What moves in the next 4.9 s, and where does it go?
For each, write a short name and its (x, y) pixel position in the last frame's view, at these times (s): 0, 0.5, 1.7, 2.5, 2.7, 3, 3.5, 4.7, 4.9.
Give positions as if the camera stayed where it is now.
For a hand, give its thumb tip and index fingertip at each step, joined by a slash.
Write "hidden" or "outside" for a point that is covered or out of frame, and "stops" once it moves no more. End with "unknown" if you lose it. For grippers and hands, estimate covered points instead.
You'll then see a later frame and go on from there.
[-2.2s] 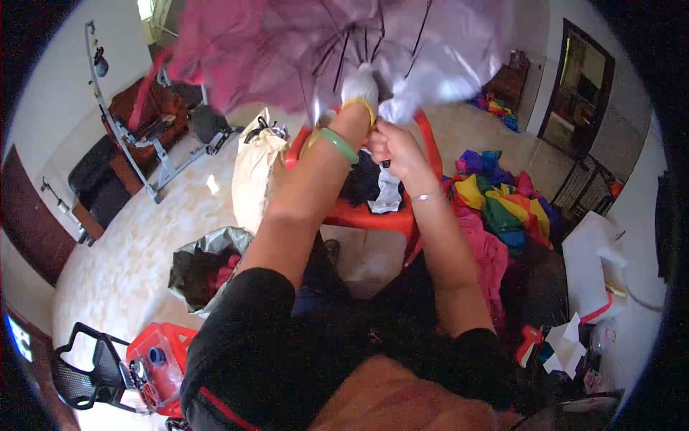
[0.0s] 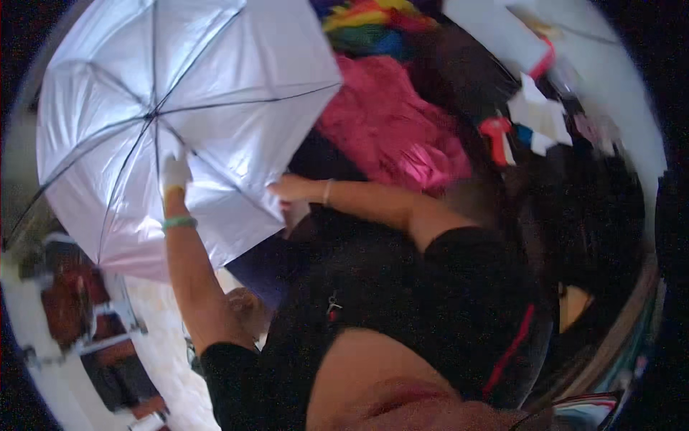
pink umbrella with silver lining: (172, 124) (188, 148) (198, 154) (203, 157) (201, 157) (201, 156) (199, 158) (223, 179) (229, 181)
red tagging gun: (496, 136) (497, 127) (214, 125) (226, 137) (227, 137) (226, 137) (225, 136) (261, 134) (275, 158)
left hand: (168, 166)/(161, 163) (230, 175)/(223, 173) (205, 159)/(197, 164) (196, 157)/(204, 160) (197, 158)/(204, 160) (197, 158)/(204, 159) (196, 157)/(203, 159) (240, 192)/(227, 192) (243, 190)/(234, 192)
right hand: (255, 201)/(265, 208) (472, 130)/(484, 122) (204, 136)/(203, 135) (210, 145)/(209, 144) (210, 144)/(210, 143) (209, 146)/(211, 146) (207, 144)/(211, 146) (251, 150)/(250, 149) (267, 167)/(265, 165)

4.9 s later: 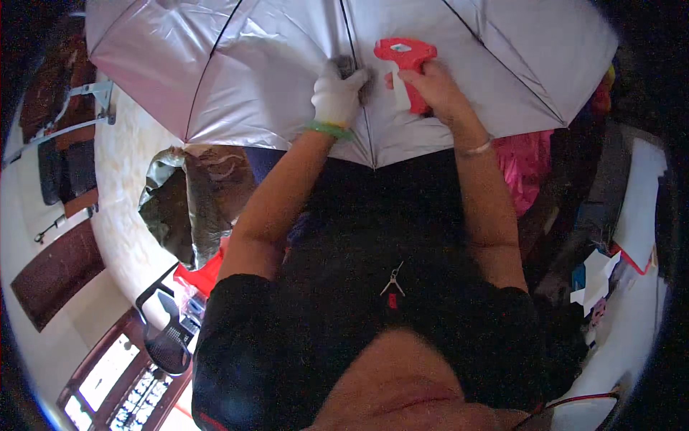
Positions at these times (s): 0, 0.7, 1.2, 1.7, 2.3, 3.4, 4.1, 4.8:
pink umbrella with silver lining: (347, 45) (342, 57) (347, 52) (346, 45) outside outside stops
red tagging gun: (408, 64) (387, 87) (392, 88) (388, 84) (561, 72) outside stops
left hand: (355, 70)/(341, 61) (348, 80)/(350, 87) (349, 81)/(356, 91) (351, 80)/(359, 90) (283, 10)/outside outside/(340, 0) outside/(340, 2) outside
right hand: (402, 73)/(398, 65) (380, 101)/(379, 94) (379, 96)/(374, 96) (373, 94)/(371, 99) (539, 67)/(528, 49) outside (372, 1)/outside outside/(363, 0)

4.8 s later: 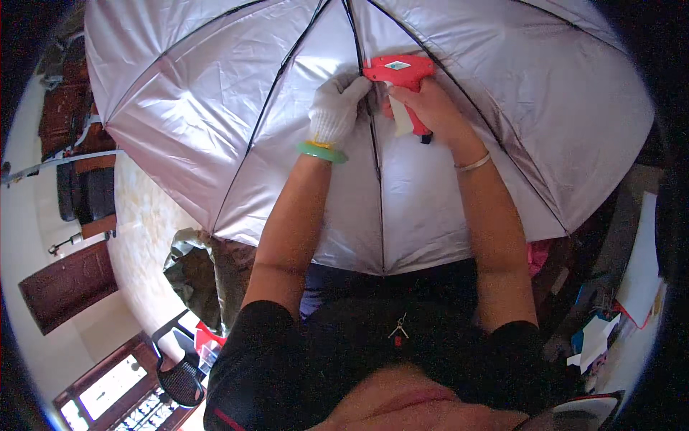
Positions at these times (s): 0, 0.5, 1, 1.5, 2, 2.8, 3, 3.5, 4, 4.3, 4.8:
pink umbrella with silver lining: (364, 92) (364, 91) (369, 113) (370, 145) (370, 147) (369, 147) (368, 147) (368, 114) (361, 66) (373, 93) (362, 92)
red tagging gun: (404, 81) (461, 136) (444, 150) (409, 177) (413, 184) (410, 185) (406, 185) (445, 185) (535, 183) (494, 187) (417, 82)
left hand: (367, 80)/(372, 85) (368, 89)/(357, 83) (377, 149)/(362, 146) (376, 177)/(374, 176) (375, 180)/(375, 181) (375, 181)/(378, 183) (378, 183)/(378, 182) (372, 144)/(339, 124) (259, 97)/(268, 62) (344, 89)/(323, 68) (354, 82)/(341, 89)
right hand: (390, 89)/(386, 88) (450, 137)/(440, 130) (436, 161)/(427, 151) (401, 192)/(400, 185) (404, 197)/(401, 185) (398, 194)/(394, 189) (394, 193)/(388, 191) (431, 194)/(418, 186) (527, 194)/(518, 172) (485, 191)/(473, 176) (417, 90)/(401, 80)

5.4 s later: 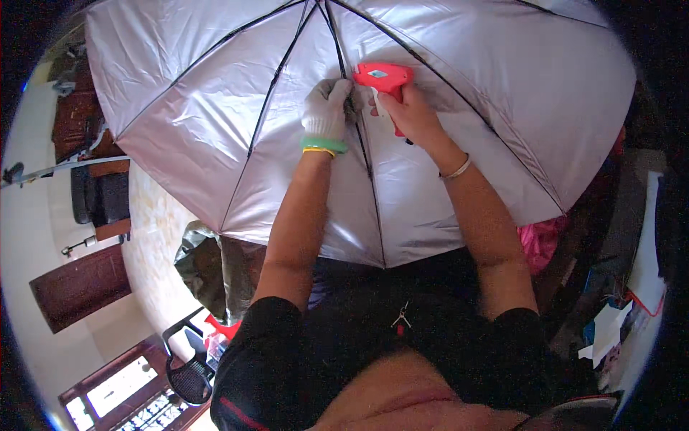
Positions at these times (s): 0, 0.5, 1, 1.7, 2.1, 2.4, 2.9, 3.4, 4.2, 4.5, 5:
pink umbrella with silver lining: (350, 88) (350, 82) (354, 81) (361, 89) (367, 132) (363, 135) (364, 131) (364, 127) stops
red tagging gun: (386, 86) (390, 85) (394, 82) (432, 123) (404, 164) (399, 172) (403, 174) stops
left hand: (346, 82)/(350, 86) (348, 83)/(350, 86) (355, 80)/(355, 78) (376, 149)/(359, 146) (377, 164)/(373, 158) (368, 163)/(364, 161) (364, 165)/(367, 166) stops
right hand: (379, 97)/(376, 85) (381, 92)/(375, 89) (385, 93)/(381, 94) (419, 131)/(414, 126) (394, 171)/(390, 173) (392, 181)/(394, 183) (391, 176)/(387, 173) (390, 176)/(384, 171) (394, 180)/(392, 174) stops

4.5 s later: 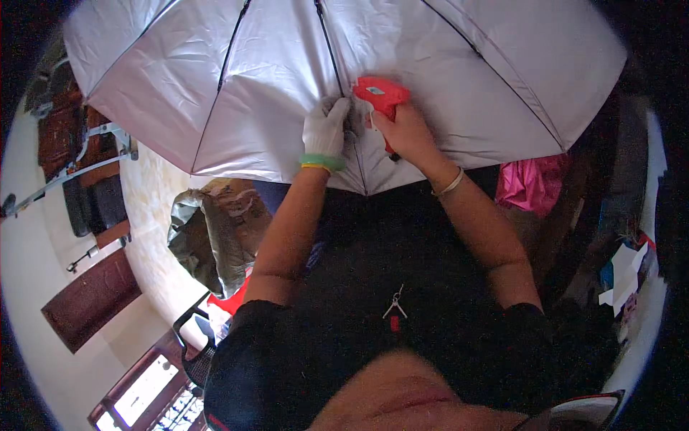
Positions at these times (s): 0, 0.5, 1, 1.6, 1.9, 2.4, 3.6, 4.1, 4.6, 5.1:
pink umbrella with silver lining: (339, 59) (336, 60) (335, 62) (337, 63) (337, 47) outside (340, 8) (341, 7) (339, 5) (330, 8)
red tagging gun: (382, 101) (386, 104) (384, 105) (379, 105) (419, 96) (531, 70) (372, 6) (382, 3) (376, 2) (426, 46)
left hand: (345, 101)/(345, 102) (344, 99)/(346, 102) (341, 101)/(347, 104) (345, 101)/(352, 102) (333, 83)/(303, 71) (233, 40)/(226, 14) (331, 5)/(335, 11) (335, 7)/(338, 11) (336, 5)/(340, 8) (341, 29)/(319, 17)
right hand: (375, 113)/(373, 107) (375, 114)/(371, 107) (370, 112)/(364, 111) (366, 112)/(363, 113) (408, 98)/(395, 96) (516, 74)/(505, 57) (367, 15)/outside (365, 9)/(361, 8) (359, 11)/(359, 15) (419, 46)/(407, 40)

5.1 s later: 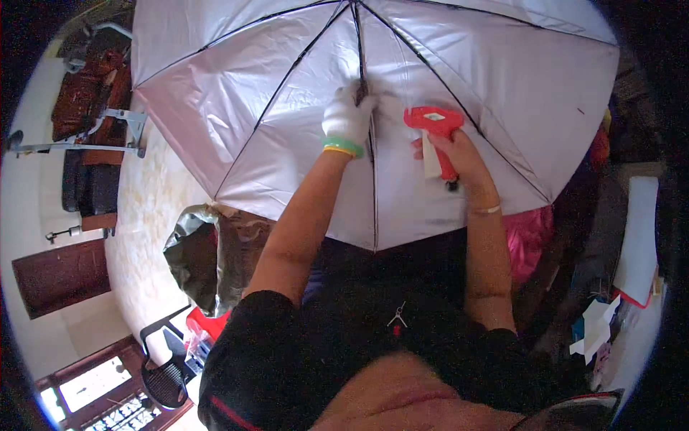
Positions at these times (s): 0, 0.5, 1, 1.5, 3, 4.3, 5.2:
pink umbrella with silver lining: (368, 81) (366, 105) (370, 131) (365, 137) (373, 122) (371, 89) (372, 84)
red tagging gun: (436, 131) (424, 136) (404, 167) (406, 170) (399, 170) (428, 101) (406, 85)
left hand: (373, 102)/(357, 85) (379, 146)/(363, 141) (376, 161)/(369, 159) (370, 161)/(366, 161) (373, 164)/(369, 159) (366, 83)/(355, 87) (371, 80)/(370, 86)
right hand: (431, 132)/(422, 123) (417, 142)/(413, 135) (399, 175)/(404, 165) (394, 173)/(394, 171) (385, 174)/(381, 183) (424, 110)/(420, 104) (398, 92)/(394, 84)

